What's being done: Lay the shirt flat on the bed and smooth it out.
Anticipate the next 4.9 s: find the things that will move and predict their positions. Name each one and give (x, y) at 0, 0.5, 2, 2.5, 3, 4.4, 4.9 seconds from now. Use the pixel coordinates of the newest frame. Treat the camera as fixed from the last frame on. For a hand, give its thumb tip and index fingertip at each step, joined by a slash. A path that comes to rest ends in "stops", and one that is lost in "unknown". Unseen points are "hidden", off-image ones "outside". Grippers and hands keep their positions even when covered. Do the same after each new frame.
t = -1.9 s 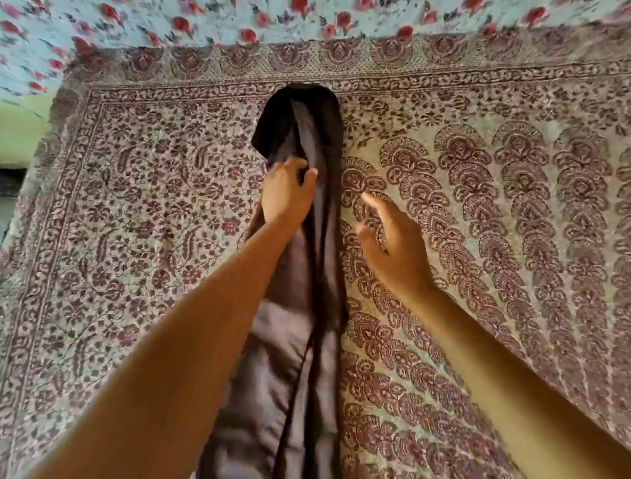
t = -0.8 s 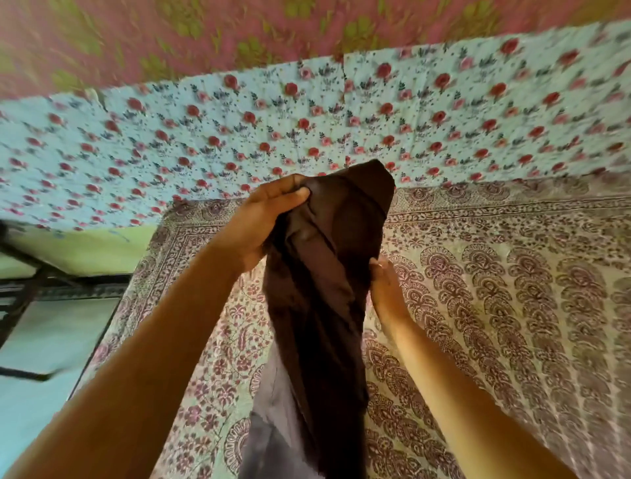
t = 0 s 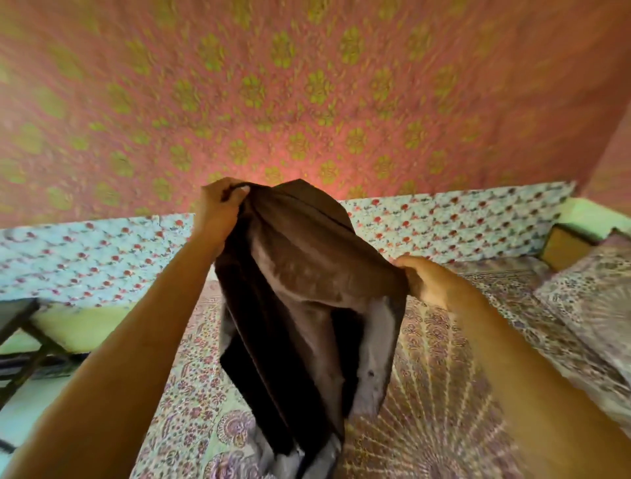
dark brown long-sleeved shirt: (306, 341) (443, 436) (365, 405) (351, 402) (346, 411) (342, 396) (349, 401)
left hand: (245, 187)/(250, 189) (254, 160)/(208, 190) (287, 316)/(297, 306) (305, 331)/(303, 324) (254, 347)/(251, 344) (248, 417)/(240, 400) (206, 429)/(208, 421)
right hand: (390, 263)/(389, 270) outside/(612, 142) (428, 320)/(421, 308) (370, 334)/(376, 322) (371, 354)/(378, 342) (293, 429)/(292, 408) (285, 443)/(283, 421)

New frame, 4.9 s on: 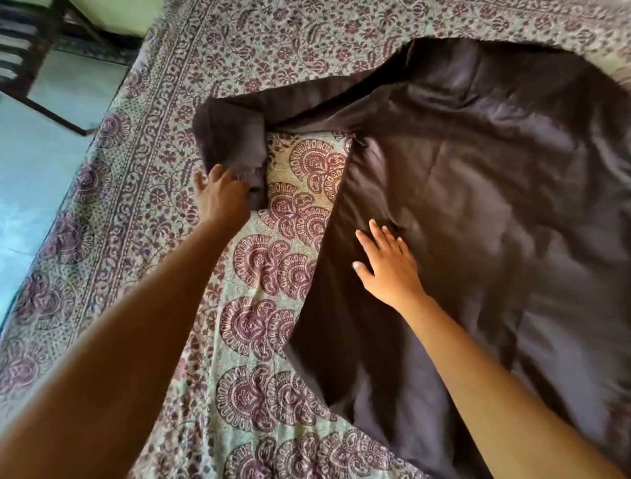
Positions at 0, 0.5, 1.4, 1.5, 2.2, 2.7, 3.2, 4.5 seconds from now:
dark brown long-sleeved shirt: (483, 242) (483, 256) (509, 293) (504, 296) (486, 280) (470, 270) (520, 272) (496, 259)
left hand: (240, 197)/(245, 185) (321, 355)/(316, 329) (275, 398)/(273, 408) (277, 395)/(270, 408) (277, 401)/(266, 410) (487, 335)/(482, 314) (556, 324)/(555, 274) (552, 171)/(542, 165)
right hand: (355, 258)/(358, 226) (456, 387)/(461, 349) outside outside outside outside outside outside

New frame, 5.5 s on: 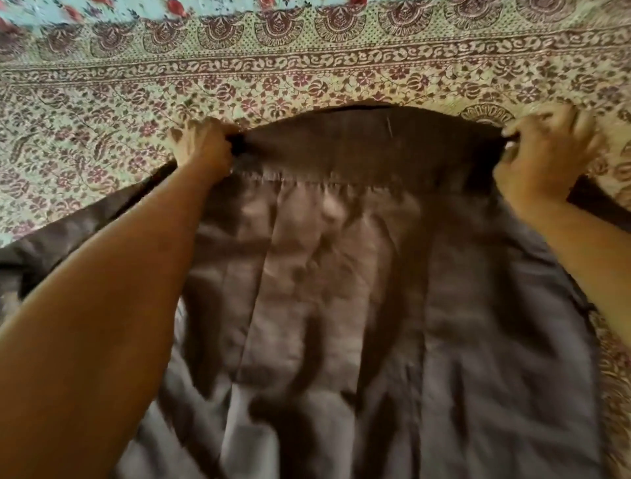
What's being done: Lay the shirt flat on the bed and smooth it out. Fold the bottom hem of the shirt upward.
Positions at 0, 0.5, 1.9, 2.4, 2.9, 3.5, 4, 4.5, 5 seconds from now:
dark brown long-sleeved shirt: (350, 331) (358, 344) (351, 393) (344, 406) outside outside outside outside outside
left hand: (231, 145)/(240, 138) (248, 153)/(233, 132) (128, 391)/(111, 362) (86, 434)/(82, 436) outside outside outside outside outside
right hand: (513, 150)/(508, 139) (470, 184)/(497, 153) outside/(541, 466) outside outside outside outside outside outside

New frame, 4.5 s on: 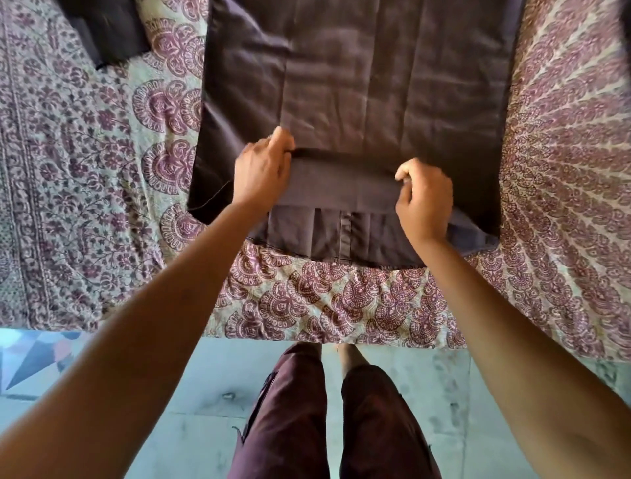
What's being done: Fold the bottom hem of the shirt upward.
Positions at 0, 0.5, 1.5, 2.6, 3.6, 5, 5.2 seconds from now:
left hand: (287, 155)/(289, 149) (325, 269)/(328, 257) (259, 208)/(264, 186) (217, 195)/(199, 176) (198, 218)/(181, 213) (265, 199)/(247, 168) (188, 186)/(157, 171)
right hand: (409, 185)/(399, 176) (354, 273)/(357, 257) (386, 225)/(386, 201) (489, 226)/(499, 227) (457, 252)/(488, 246) (357, 208)/(375, 177) (366, 209)/(388, 181)

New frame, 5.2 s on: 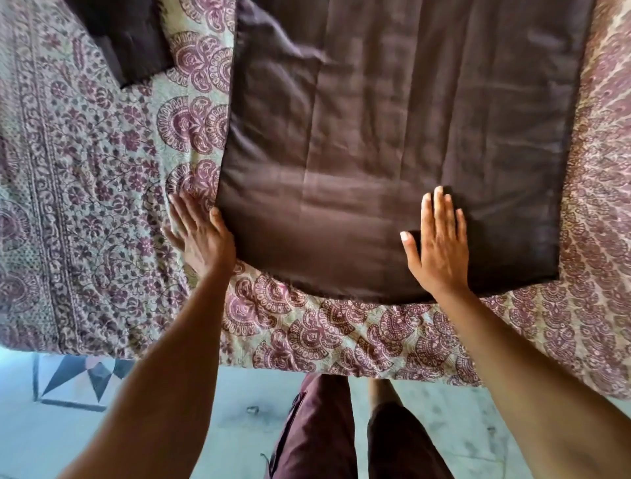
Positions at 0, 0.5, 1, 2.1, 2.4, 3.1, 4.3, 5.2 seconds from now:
dark brown long-sleeved shirt: (404, 64) (404, 64) (404, 64) (404, 64) (404, 64) (404, 64) (398, 26) (403, 33)
left hand: (214, 207)/(182, 192) (251, 147)/(232, 117) (323, 123)/(314, 92) (303, 10)/outside (368, 64)/(392, 45) outside outside outside
right hand: (406, 230)/(430, 198) (432, 197)/(463, 169) (476, 138)/(508, 112) (316, 185)/(305, 145) (345, 156)/(338, 121) (473, 107)/(503, 79) outside outside

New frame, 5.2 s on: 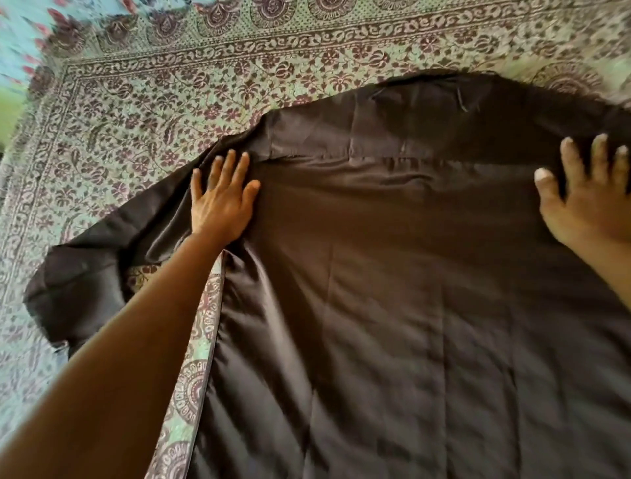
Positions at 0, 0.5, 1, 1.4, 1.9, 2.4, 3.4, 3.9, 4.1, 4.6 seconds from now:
dark brown long-sleeved shirt: (424, 341) (424, 341) (424, 341) (424, 341) (424, 341) (436, 358) (426, 384) stops
left hand: (253, 180)/(240, 154) (349, 119)/(341, 99) (365, 114)/(362, 90) (318, 195)/(315, 164) (284, 311)/(277, 270) (196, 335)/(197, 334) (236, 344)/(217, 305) outside/(140, 452) outside outside
right hand: (538, 173)/(566, 145) (488, 136)/(498, 106) (507, 122)/(526, 94) (524, 196)/(542, 158) (455, 322)/(470, 278) (407, 417)/(426, 364) outside/(509, 435) outside outside outside

